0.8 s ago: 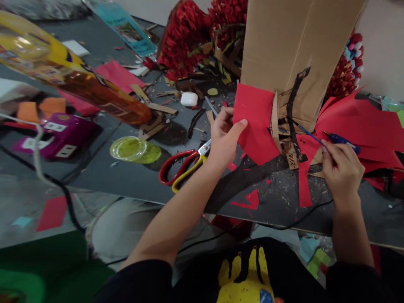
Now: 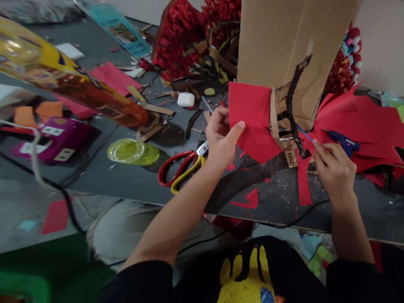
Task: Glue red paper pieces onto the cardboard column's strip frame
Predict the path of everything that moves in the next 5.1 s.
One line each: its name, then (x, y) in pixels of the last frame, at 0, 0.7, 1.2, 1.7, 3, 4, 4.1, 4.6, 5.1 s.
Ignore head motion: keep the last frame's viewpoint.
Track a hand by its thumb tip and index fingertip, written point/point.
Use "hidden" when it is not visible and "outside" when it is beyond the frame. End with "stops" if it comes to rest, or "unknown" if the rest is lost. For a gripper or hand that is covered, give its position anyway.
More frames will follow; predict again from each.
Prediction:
thin blue paintbrush: (314, 141) (315, 142) (314, 142) (314, 142) (313, 145) (312, 145) (308, 144) (316, 141) (306, 147)

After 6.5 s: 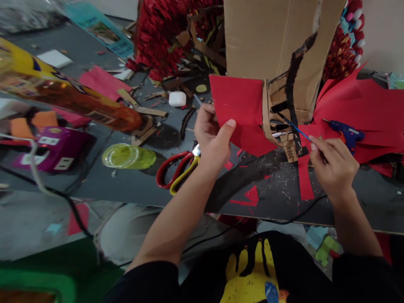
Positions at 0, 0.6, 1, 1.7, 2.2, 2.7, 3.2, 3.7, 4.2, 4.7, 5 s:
thin blue paintbrush: (309, 139) (307, 140) (307, 141) (306, 145) (305, 146) (308, 142) (308, 142) (307, 143) (304, 146) stops

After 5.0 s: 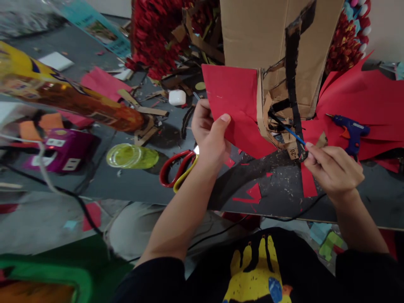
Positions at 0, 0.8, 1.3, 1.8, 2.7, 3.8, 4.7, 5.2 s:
red paper-covered cardboard model with black strip frame: (251, 107) (251, 107) (249, 105) (250, 106) (245, 101) (254, 109) (257, 112) (257, 112)
thin blue paintbrush: (305, 144) (306, 141) (310, 140) (312, 140) (317, 137) (317, 133) (315, 134) (313, 135)
right hand: (316, 150)/(306, 142) (315, 147)/(307, 140) (316, 146)/(307, 139) (317, 145)/(309, 139) (322, 145)/(316, 138) (323, 144)/(317, 134) (321, 144)/(315, 135) (320, 145)/(314, 136)

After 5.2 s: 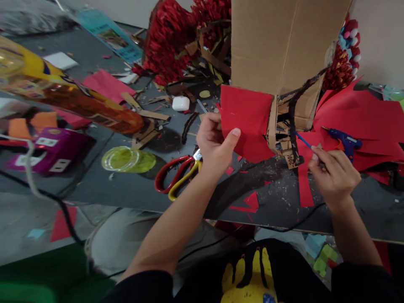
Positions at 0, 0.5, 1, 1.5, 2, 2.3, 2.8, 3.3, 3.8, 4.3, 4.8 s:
red paper-covered cardboard model with black strip frame: (260, 124) (256, 119) (253, 118) (253, 118) (258, 113) (262, 122) (259, 121) (260, 122) (259, 121) (255, 117) (259, 122)
thin blue paintbrush: (311, 147) (315, 146) (321, 148) (315, 153) (314, 151) (313, 149) (319, 151) (317, 163) (313, 167) (318, 167) (315, 171)
left hand: (238, 128)/(226, 127) (236, 123)/(222, 123) (228, 118)/(221, 114) (223, 121)/(215, 104) (236, 108)/(234, 88) (241, 115)/(241, 100) (235, 117)/(234, 101) (238, 119)/(238, 102) (235, 119)/(233, 99) (232, 119)/(230, 97) (237, 121)/(236, 101)
right hand: (318, 157)/(312, 148) (319, 157)/(315, 148) (326, 156)/(322, 149) (324, 160)/(316, 155) (325, 161)/(320, 155) (319, 152)/(315, 148) (329, 153)/(329, 151) (318, 166)/(318, 166) (316, 167)/(312, 170) (324, 166)/(321, 169) (315, 176)/(315, 175)

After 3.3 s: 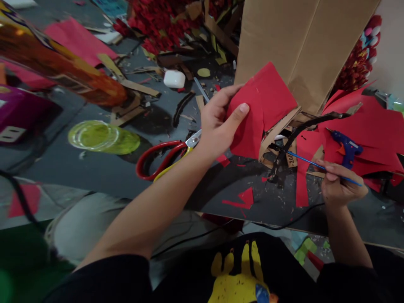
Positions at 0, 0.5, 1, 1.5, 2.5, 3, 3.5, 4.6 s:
red paper-covered cardboard model with black strip frame: (267, 115) (267, 114) (264, 109) (268, 115) (270, 116) (268, 114) (268, 108) (265, 106)
thin blue paintbrush: (320, 167) (316, 170) (322, 171) (319, 175) (322, 172) (324, 171) (313, 189) (308, 190)
left hand: (244, 108)/(246, 89) (241, 108)/(240, 84) (237, 107)/(238, 81) (245, 110)/(245, 87) (245, 118)/(248, 88) (244, 117)/(247, 86) (241, 118)/(241, 85) (235, 123)/(227, 84)
right hand: (321, 169)/(322, 170) (319, 170)/(315, 173) (328, 171)/(325, 174) (318, 180)/(318, 179) unknown

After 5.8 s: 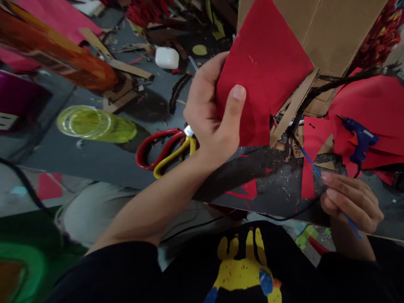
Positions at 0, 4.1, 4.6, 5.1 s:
red paper-covered cardboard model with black strip frame: (273, 84) (259, 70) (249, 65) (266, 78)
thin blue paintbrush: (326, 185) hidden (346, 181) (349, 165)
left hand: (235, 106)/(223, 51) (213, 95)/(181, 30) (200, 87)/(164, 21) (221, 90)/(214, 28)

